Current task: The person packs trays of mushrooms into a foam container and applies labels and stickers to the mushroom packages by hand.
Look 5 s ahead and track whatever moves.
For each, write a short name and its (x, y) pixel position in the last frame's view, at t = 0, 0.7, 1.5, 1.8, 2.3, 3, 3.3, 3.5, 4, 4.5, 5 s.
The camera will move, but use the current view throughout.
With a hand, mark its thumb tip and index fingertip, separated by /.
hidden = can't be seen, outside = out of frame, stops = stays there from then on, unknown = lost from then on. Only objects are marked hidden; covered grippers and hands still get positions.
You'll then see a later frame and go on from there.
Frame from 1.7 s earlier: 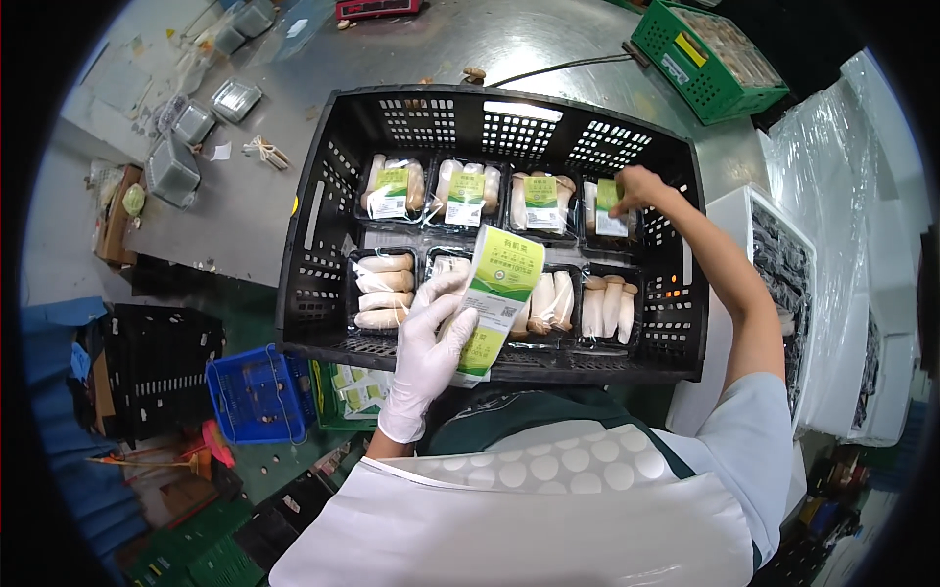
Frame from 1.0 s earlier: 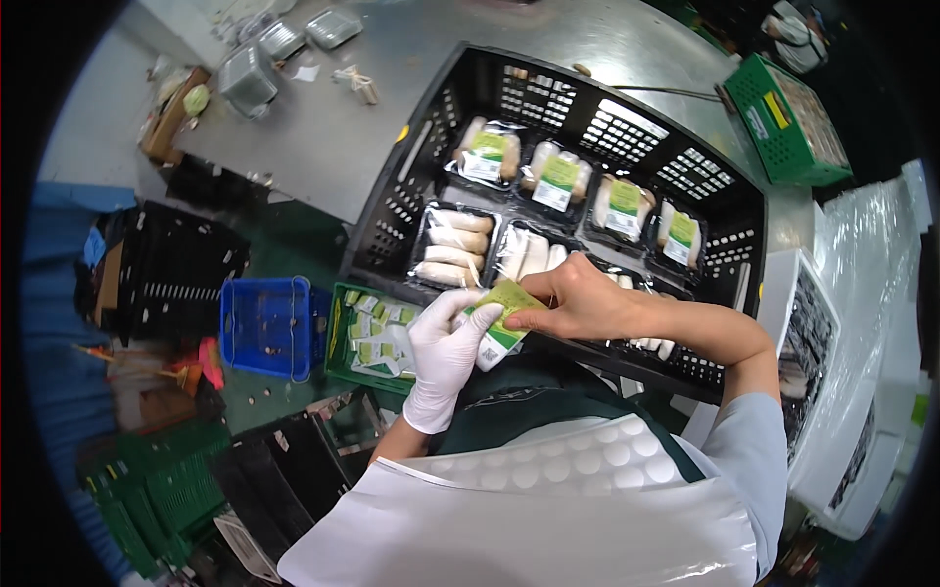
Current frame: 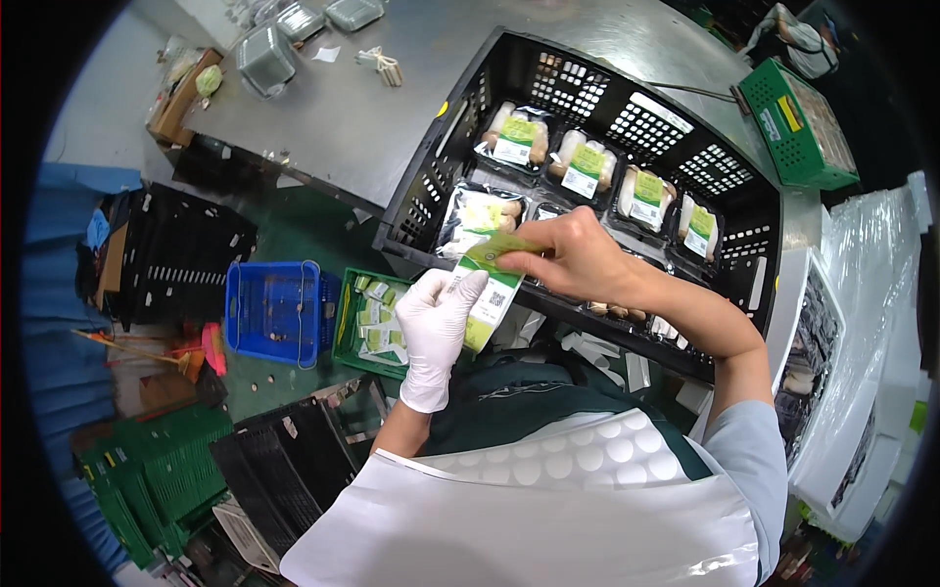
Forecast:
strip of green and white labels: (485, 305) (470, 288) (554, 297) (541, 292) (579, 305) (593, 293) (601, 315) (592, 318) (610, 308) (692, 385) (755, 399)
green and white product label: (491, 277) (546, 257) (553, 249) stops
green and white product label: hidden (476, 255) (552, 288) (621, 257) (626, 247) (626, 278) (625, 291) stops
green and white product label: hidden hidden hidden (554, 277) (583, 305) (598, 293) (648, 261) (685, 285) (686, 315) stops
left hand: (477, 278)/(473, 282) (455, 335)/(442, 311) (556, 281)/(535, 268) (533, 305)/(530, 288) (566, 301)/(568, 285) (591, 281)/(588, 243) (614, 312)/(597, 285) (591, 312)/(586, 302) (593, 308)/(598, 286) (689, 380)/(673, 401) (792, 419)/(805, 382)
right hand: (508, 263)/(516, 253) (551, 250)/(572, 224) (589, 278)/(591, 270) (625, 264)/(641, 249) (620, 264)/(646, 249) (622, 298)/(619, 274) (676, 254)/(677, 252) (687, 288)/(701, 273) (663, 305)/(671, 299) (740, 380)/(750, 381) (799, 402)/(809, 397)

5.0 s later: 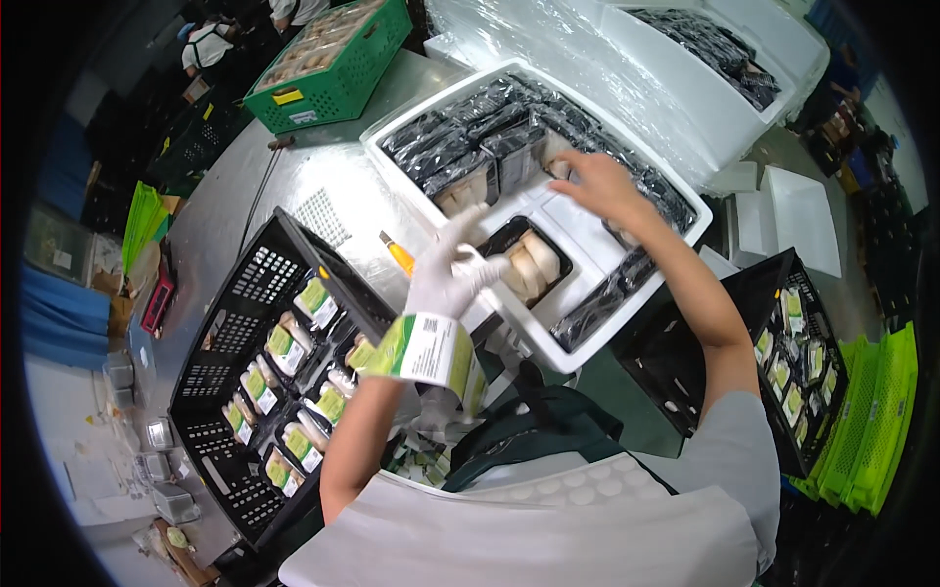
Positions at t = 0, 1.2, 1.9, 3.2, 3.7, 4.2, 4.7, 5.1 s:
strip of green and white labels: (426, 355) (432, 295) (400, 320) (282, 516) (291, 505) (287, 486) (295, 512) (285, 525)
wrapped black tray of mushrooms: hidden (439, 162) (456, 140) (219, 428) (236, 423) stops
wrapped black tray of mushrooms: hidden (481, 171) (497, 152) (219, 404) (238, 386) (249, 381) stops
wrapped black tray of mushrooms: hidden (499, 152) (528, 118) (301, 373) (301, 368) (301, 368) (301, 368) (289, 338)
wrapped black tray of mushrooms: hidden (509, 130) (515, 98) (274, 327) (271, 308) (301, 300) stops
left hand: (511, 265)/(483, 211) (482, 199)/(472, 163) (472, 186)/(460, 142) (244, 407)/(239, 413) (238, 401)/(243, 408) (234, 369)/(232, 362) (242, 404)/(228, 403) (269, 434)/(234, 409)
right hand: (553, 190)/(561, 162) (526, 164)/(492, 128) (560, 114)/(517, 81) (308, 357)/(279, 344) (282, 311)/(258, 299) (341, 302)/(352, 306) (347, 368)/(355, 374) (325, 355)/(327, 359)

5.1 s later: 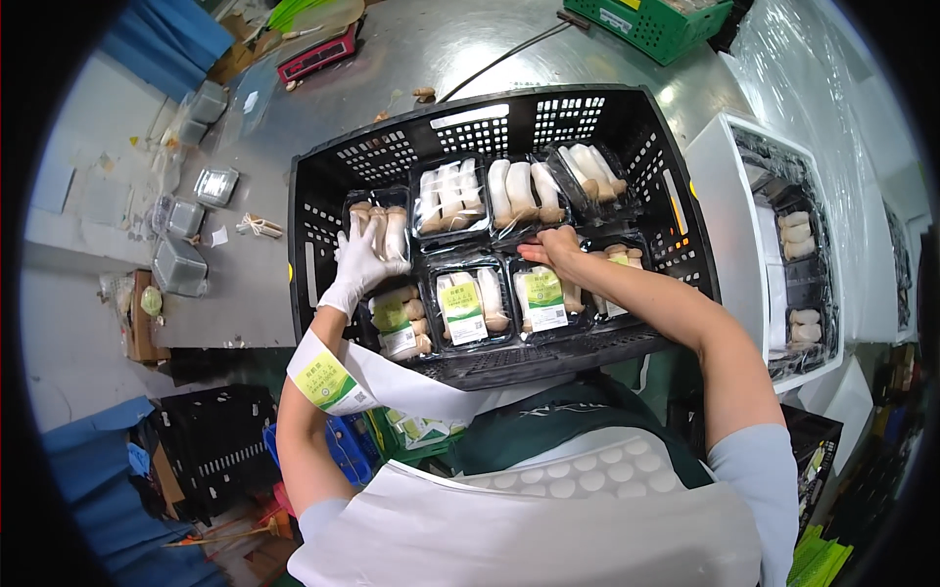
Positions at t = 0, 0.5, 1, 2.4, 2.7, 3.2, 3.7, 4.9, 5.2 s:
strip of green and white labels: (347, 382) (352, 375) (370, 372) hidden hidden hidden hidden (417, 508) (405, 505)
wrapped black tray of mushrooms: (378, 232) (372, 217) (365, 219) hidden hidden hidden (397, 285) stops
wrapped black tray of mushrooms: (526, 194) (525, 199) (519, 198) (638, 271) hidden hidden hidden (538, 294) (538, 294)
wrapped black tray of mushrooms: (590, 173) (590, 173) (586, 172) (620, 246) stops
left hand: (403, 269)/(376, 216) (420, 260)/(419, 203) (415, 258)/(415, 217) (690, 299)/(690, 286) (782, 307)/(782, 298) (765, 270)/(759, 256) (690, 429)/(739, 402) (471, 380)/(455, 349) (452, 382)/(437, 341)
right hand: (536, 234)/(528, 239) (528, 261)/(535, 273) (564, 220)/(554, 200) (634, 336)/(631, 321) (651, 338)/(646, 328) (723, 347)/(711, 342) (749, 386)/(741, 384) (627, 334)/(625, 295) (617, 342)/(615, 294)

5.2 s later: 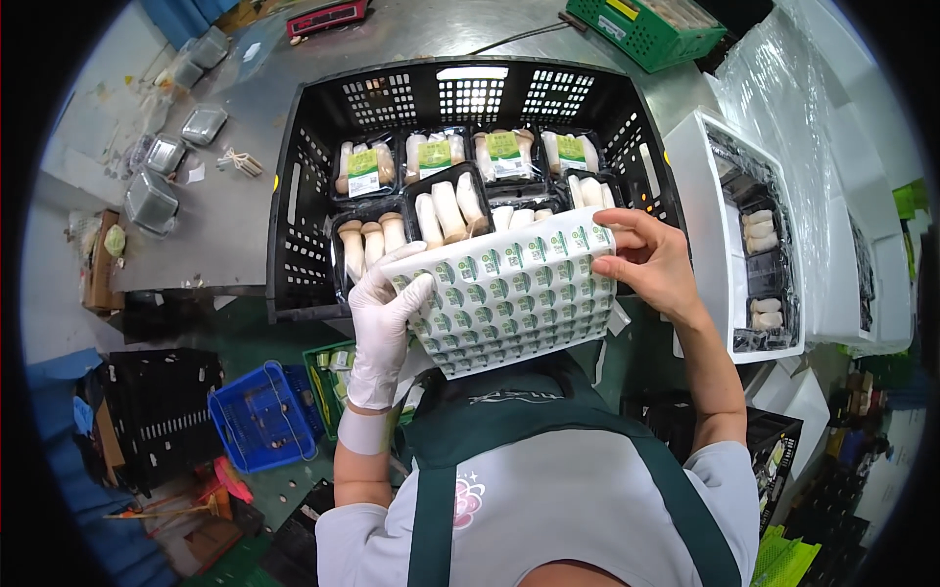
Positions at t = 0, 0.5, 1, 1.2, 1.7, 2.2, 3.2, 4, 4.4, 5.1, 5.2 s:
strip of green and white labels: (366, 430) (368, 416) (378, 391) (365, 377) (357, 358) (344, 353) (344, 362) stops
wrapped black tray of mushrooms: (372, 245) (372, 245) (372, 245) (372, 245) (372, 245) (372, 245) (372, 245) (372, 245) (372, 245) (368, 203) (356, 151)
sheet of small green stickers: (508, 293) (510, 271) (495, 239) (491, 243) (495, 238) (380, 186) (287, 178) (242, 202) (283, 175) stops
left hand: (434, 286)/(422, 248) (422, 263)/(413, 239) (388, 211)/(388, 207) (398, 197)/(399, 195) (415, 179)/(417, 177) (278, 174)/(299, 178) (231, 212)/(257, 191) (220, 228)/(237, 210) (224, 230)/(247, 202) (226, 219)/(249, 190) (228, 214)/(252, 186)
right hand: (597, 262)/(596, 220) (580, 226)/(574, 199) (567, 182)/(581, 191) (568, 156)/(556, 146) (524, 169)/(535, 166) (574, 134)/(579, 134) (492, 133)/(501, 130) (375, 148)/(373, 142) (371, 156)/(372, 152) (363, 174)/(369, 160) (372, 129)/(375, 108)

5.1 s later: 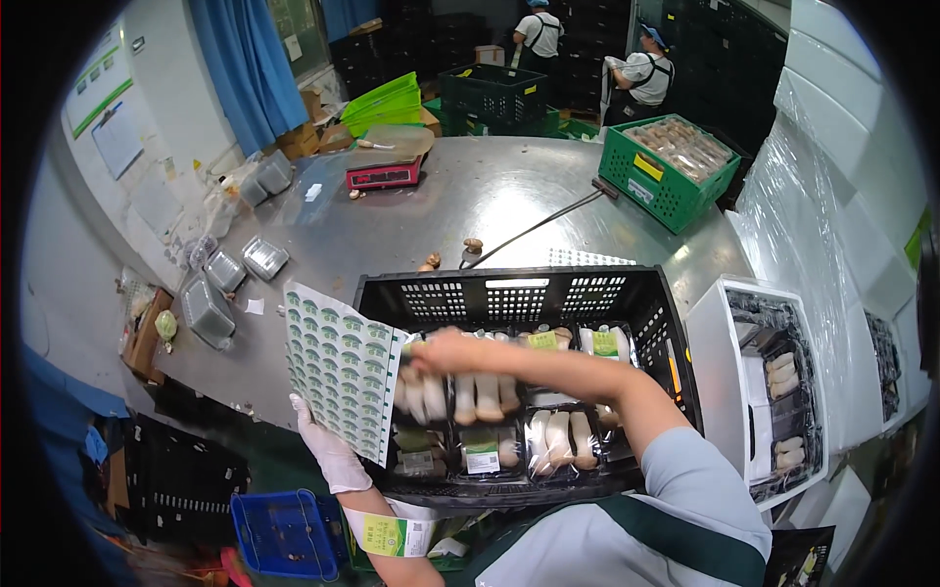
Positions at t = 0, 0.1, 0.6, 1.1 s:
wrapped black tray of mushrooms: (420, 389) (412, 341) (427, 351) (427, 351)
wrapped black tray of mushrooms: (621, 407) (621, 407) (621, 405) (615, 358)
right hand: (418, 369)/(423, 355) (427, 327)/(430, 306) (609, 398)/(601, 379) (610, 320)/(603, 315)

